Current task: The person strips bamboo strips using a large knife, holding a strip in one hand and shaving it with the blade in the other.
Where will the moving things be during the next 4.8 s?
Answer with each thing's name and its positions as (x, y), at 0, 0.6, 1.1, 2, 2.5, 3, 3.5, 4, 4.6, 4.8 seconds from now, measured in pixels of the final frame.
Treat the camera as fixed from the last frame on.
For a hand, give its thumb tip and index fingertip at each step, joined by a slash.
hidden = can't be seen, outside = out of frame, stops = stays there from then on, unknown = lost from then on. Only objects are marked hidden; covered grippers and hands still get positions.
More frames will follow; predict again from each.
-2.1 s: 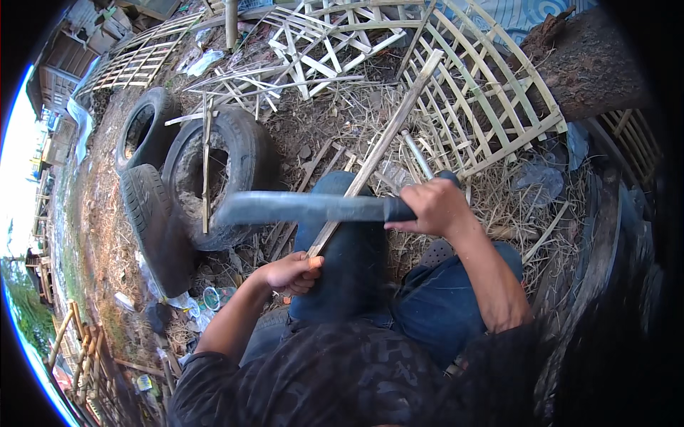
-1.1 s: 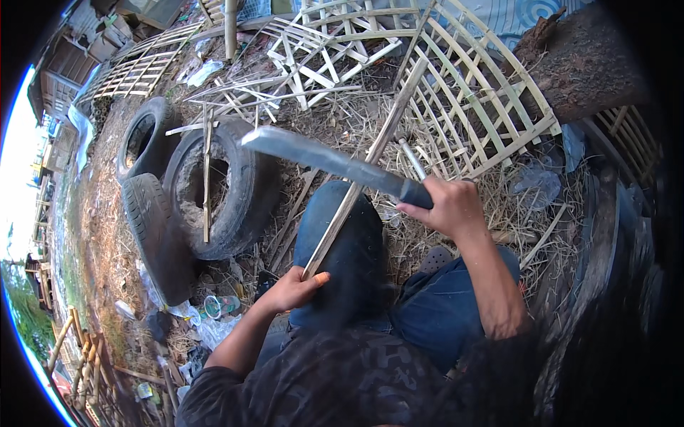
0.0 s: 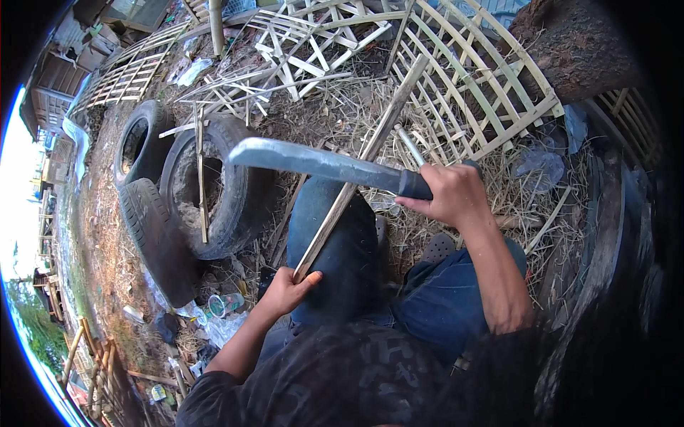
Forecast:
large machete with dark handle: (347, 170) (350, 157) (415, 80) (367, 116) (383, 103) (359, 116) (388, 99) (376, 138) (403, 148) (409, 153)
long bamboo strip: (363, 162) (359, 163) (355, 174) (359, 158) (365, 161) (360, 152) (364, 159) (338, 213) (328, 182) (342, 144)
left hand: (320, 273)/(297, 294) (308, 268)/(289, 289) (309, 263)/(291, 286) (307, 263)/(288, 283) (313, 262)/(290, 283) (309, 261)/(288, 282) (304, 258)/(286, 280) (252, 240)/(282, 250) (259, 150)/(316, 184) (283, 110)/(337, 148)
right hand: (403, 192)/(435, 177) (407, 181)/(439, 167) (448, 146)/(474, 150) (415, 162)/(444, 152) (425, 150)/(449, 147) (418, 161)/(446, 155) (431, 152)/(456, 152) (413, 175)/(435, 180) (429, 190)/(444, 207) (427, 195)/(441, 212)

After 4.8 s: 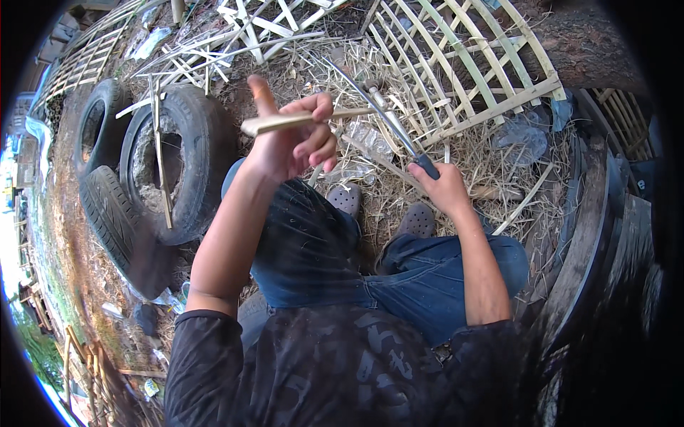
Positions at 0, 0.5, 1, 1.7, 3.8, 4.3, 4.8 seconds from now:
large machete with dark handle: (389, 122) (387, 138) (387, 144) (379, 153) (363, 137) stops
long bamboo strip: (318, 115) (335, 94) (329, 85) (335, 76) (324, 82) stops
left hand: (245, 77)/(312, 120) (261, 59)/(333, 94) (366, 102)/(333, 90) (323, 29)/(325, 64) (308, 33)/(299, 59) (302, 40)/(299, 65) (305, 39)/(304, 64)
right hand: (410, 168)/(424, 185) (394, 186)/(402, 194) (399, 194)/(403, 199) (395, 199)/(401, 206) (362, 182)/(367, 191) (363, 183)/(368, 191) (369, 186)/(374, 193)

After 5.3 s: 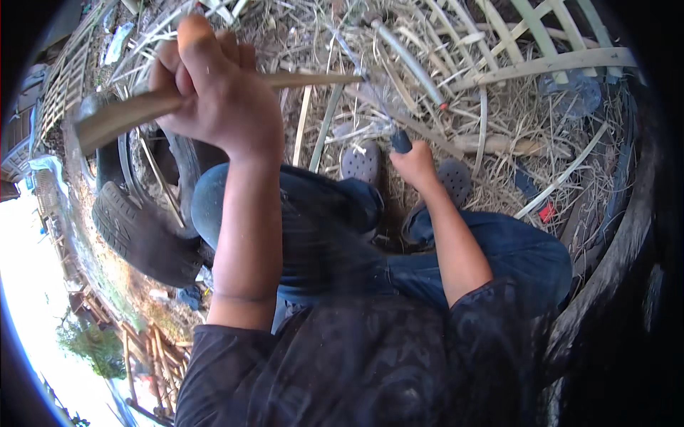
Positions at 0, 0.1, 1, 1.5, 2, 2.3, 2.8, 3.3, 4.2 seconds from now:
large machete with dark handle: (378, 96) (367, 96) (362, 98) (380, 105) (363, 96) (372, 100) (352, 89) (353, 90) (355, 94)
long bamboo strip: (254, 82) (246, 89) (244, 97) (249, 99) (255, 94) (263, 94) (255, 97) (264, 103) (270, 105)
left hand: (194, 31)/(202, 79) (182, 41)/(189, 85) (174, 49)/(186, 96) (172, 49)/(184, 89) (182, 41)/(200, 87) (180, 39)/(196, 98) (172, 62)/(187, 111) (189, 64)/(205, 118) (181, 79)/(192, 122)
right hand: (393, 157)/(398, 164) (387, 157)/(394, 161) (384, 156)/(392, 159) (394, 164)/(401, 169) (381, 161)/(388, 166) (387, 161)/(394, 168) (370, 158)/(378, 164) stops

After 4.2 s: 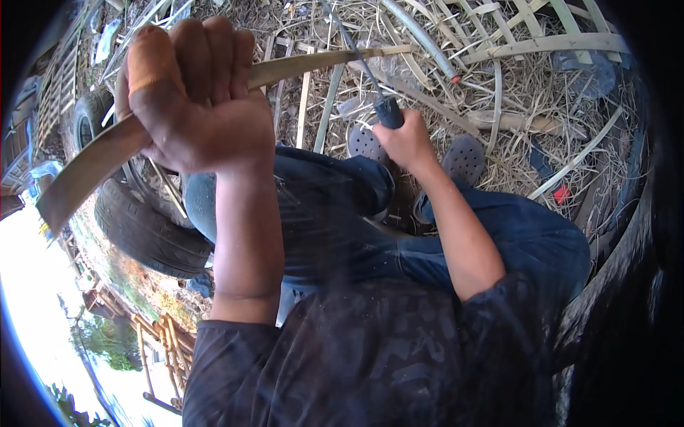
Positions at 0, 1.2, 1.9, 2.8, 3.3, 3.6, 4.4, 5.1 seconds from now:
large machete with dark handle: (363, 64) (365, 62) (377, 64) (367, 45) (514, 82) (503, 250) hidden (204, 227)
long bamboo strip: (262, 73) (265, 55) (265, 52) (220, 87) (161, 316) (240, 340) (363, 233) (284, 264)
left hand: (148, 54)/(168, 103) (113, 50)/(146, 88) (120, 37)/(156, 79) (166, 25)/(185, 77) (106, 344)/(135, 338) (148, 361)/(179, 349) (198, 308)/(167, 322) (230, 253)/(209, 249)
right hand: (380, 128)/(388, 136) (370, 123)/(380, 134) (379, 123)/(384, 131) (390, 114)/(395, 104) (420, 209)/(426, 168) (363, 293)/(369, 279) (418, 281)/(441, 287) (362, 283)/(338, 257)

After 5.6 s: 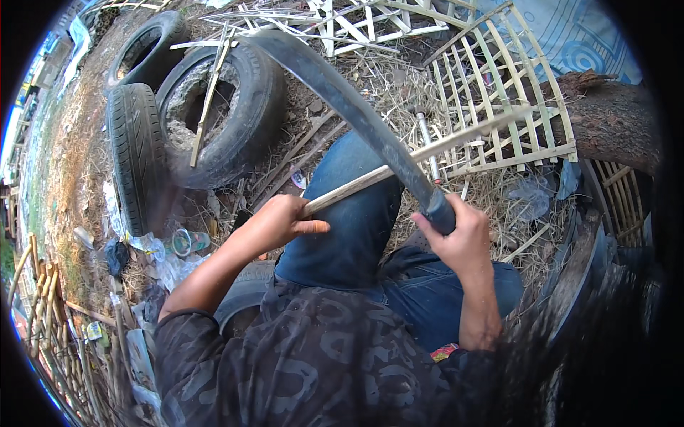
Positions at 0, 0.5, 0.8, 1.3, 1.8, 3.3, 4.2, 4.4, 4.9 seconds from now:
large machete with dark handle: (369, 126) (343, 167) (430, 101) (389, 116) (428, 98) (497, 89) (454, 83) (380, 133) (502, 81)
long bamboo strip: (415, 157) (423, 150) (418, 145) (413, 139) (411, 132) (402, 129) (402, 126) (407, 123) (406, 118)
left hand: (329, 230)/(299, 222) (341, 232)/(311, 230) (339, 225)/(306, 235) (337, 222)/(306, 237) (334, 226)/(302, 236) (317, 200)/(285, 216) (324, 205)/(298, 232) (320, 201)/(298, 231) (312, 196)/(294, 229)
right hand: (418, 218)/(439, 206) (391, 218)/(422, 203) (445, 177)/(470, 176) (427, 182)/(456, 178) (458, 156)/(479, 167) (492, 157)/(490, 168) (476, 147)/(493, 156) (429, 181)/(453, 172) (509, 140)/(514, 153)

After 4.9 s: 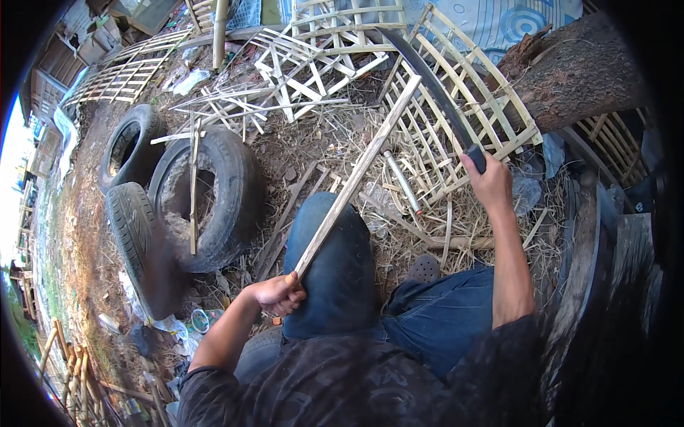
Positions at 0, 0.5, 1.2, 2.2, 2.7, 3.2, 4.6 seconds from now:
large machete with dark handle: (441, 98) (410, 120) (384, 124) (333, 209) (502, 90) (322, 205) (505, 112)
long bamboo strip: (359, 173) (359, 178) (355, 180) (362, 182) (358, 174) (359, 189) (371, 180)
left hand: (292, 267)/(286, 297) (293, 265)/(289, 298) (296, 269)/(292, 301) (306, 269)/(299, 304) (313, 268)/(305, 304) (318, 285)/(312, 310) (313, 274)/(314, 313)
right hand: (465, 155)/(477, 165) (432, 196)/(433, 203) (430, 172)/(449, 170) (391, 229)/(415, 206) (516, 155)/(525, 165) (378, 237)/(409, 219) (505, 165)/(510, 173)

